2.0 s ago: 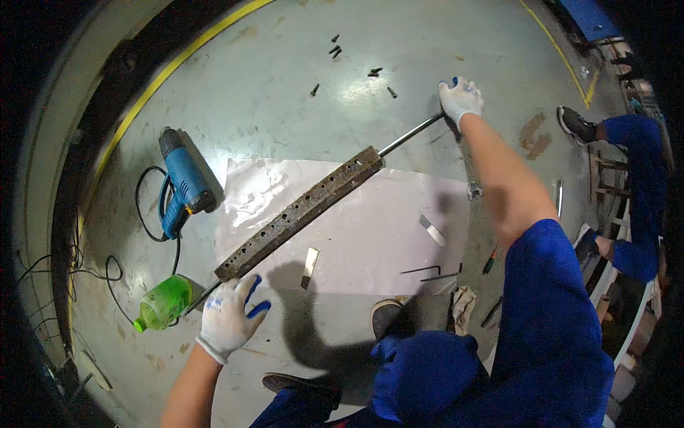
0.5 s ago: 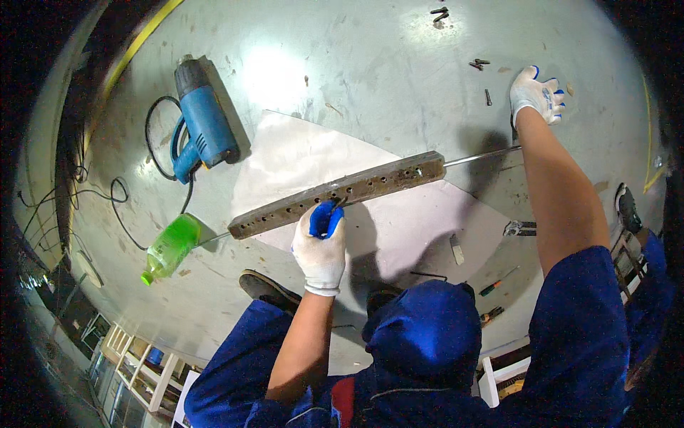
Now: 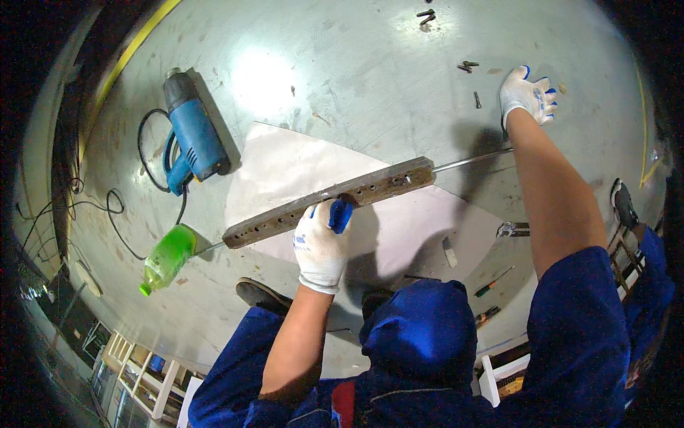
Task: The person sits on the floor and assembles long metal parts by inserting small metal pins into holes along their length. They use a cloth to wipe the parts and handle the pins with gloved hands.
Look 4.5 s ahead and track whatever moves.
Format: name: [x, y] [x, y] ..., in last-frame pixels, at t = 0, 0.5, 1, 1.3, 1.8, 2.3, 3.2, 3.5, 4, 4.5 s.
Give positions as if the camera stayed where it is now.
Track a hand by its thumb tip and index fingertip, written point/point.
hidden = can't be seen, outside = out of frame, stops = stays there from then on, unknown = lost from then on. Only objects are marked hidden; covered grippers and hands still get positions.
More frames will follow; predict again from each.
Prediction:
small dark metal bolt: [477, 100] [477, 100] [477, 100] [477, 100] [418, 135] [348, 181] hidden hidden hidden hidden
left hand: [343, 215]/[332, 203] [338, 212]/[323, 202] [337, 219]/[325, 207] [336, 210]/[324, 197] [325, 185]/[327, 173] [260, 237]/[249, 207] [275, 275]/[271, 256] [219, 160]/[192, 116] [169, 69]/[151, 67] [169, 72]/[150, 69]
right hand: [524, 69]/[546, 85] [524, 70]/[545, 85] [521, 72]/[545, 86] [519, 69]/[540, 85] [478, 79]/[502, 74] [354, 194]/[371, 173] [323, 199]/[336, 193] [331, 201]/[336, 190] [319, 216]/[327, 207] [311, 212]/[323, 213]

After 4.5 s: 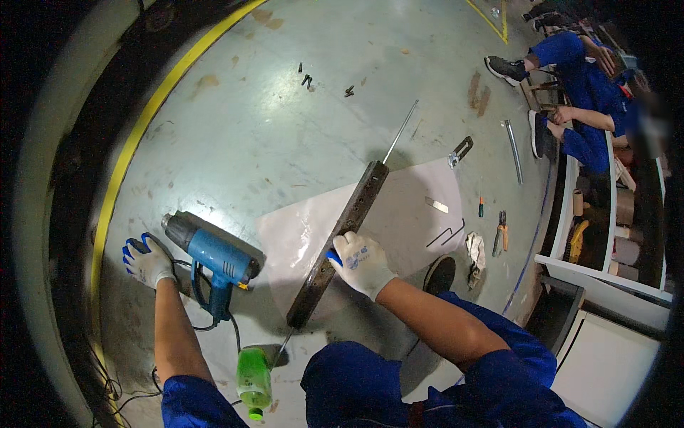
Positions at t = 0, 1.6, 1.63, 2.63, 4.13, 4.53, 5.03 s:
small dark metal bolt: [305, 79] [305, 79] [305, 79] [305, 79] [369, 199] hidden hidden
right hand: [334, 256]/[342, 249] [321, 183]/[324, 171] [326, 203]/[327, 190] [330, 276]/[338, 269] [377, 203]/[377, 198] [364, 202]/[372, 194] [364, 147]/[379, 148]

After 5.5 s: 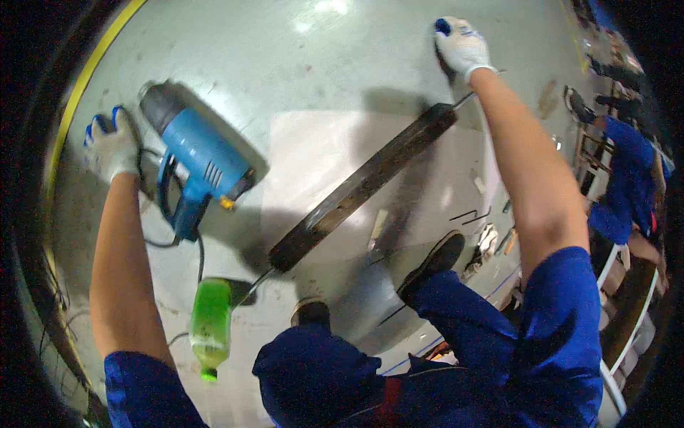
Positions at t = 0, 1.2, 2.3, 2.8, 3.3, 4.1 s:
small dark metal bolt: [438, 16] [438, 16] hidden hidden [317, 232] hidden
right hand: [437, 30]/[443, 19] [318, 246]/[322, 234] [421, 27]/[426, 22] [324, 272]/[321, 253] [328, 247]/[324, 227] [324, 242]/[326, 228]

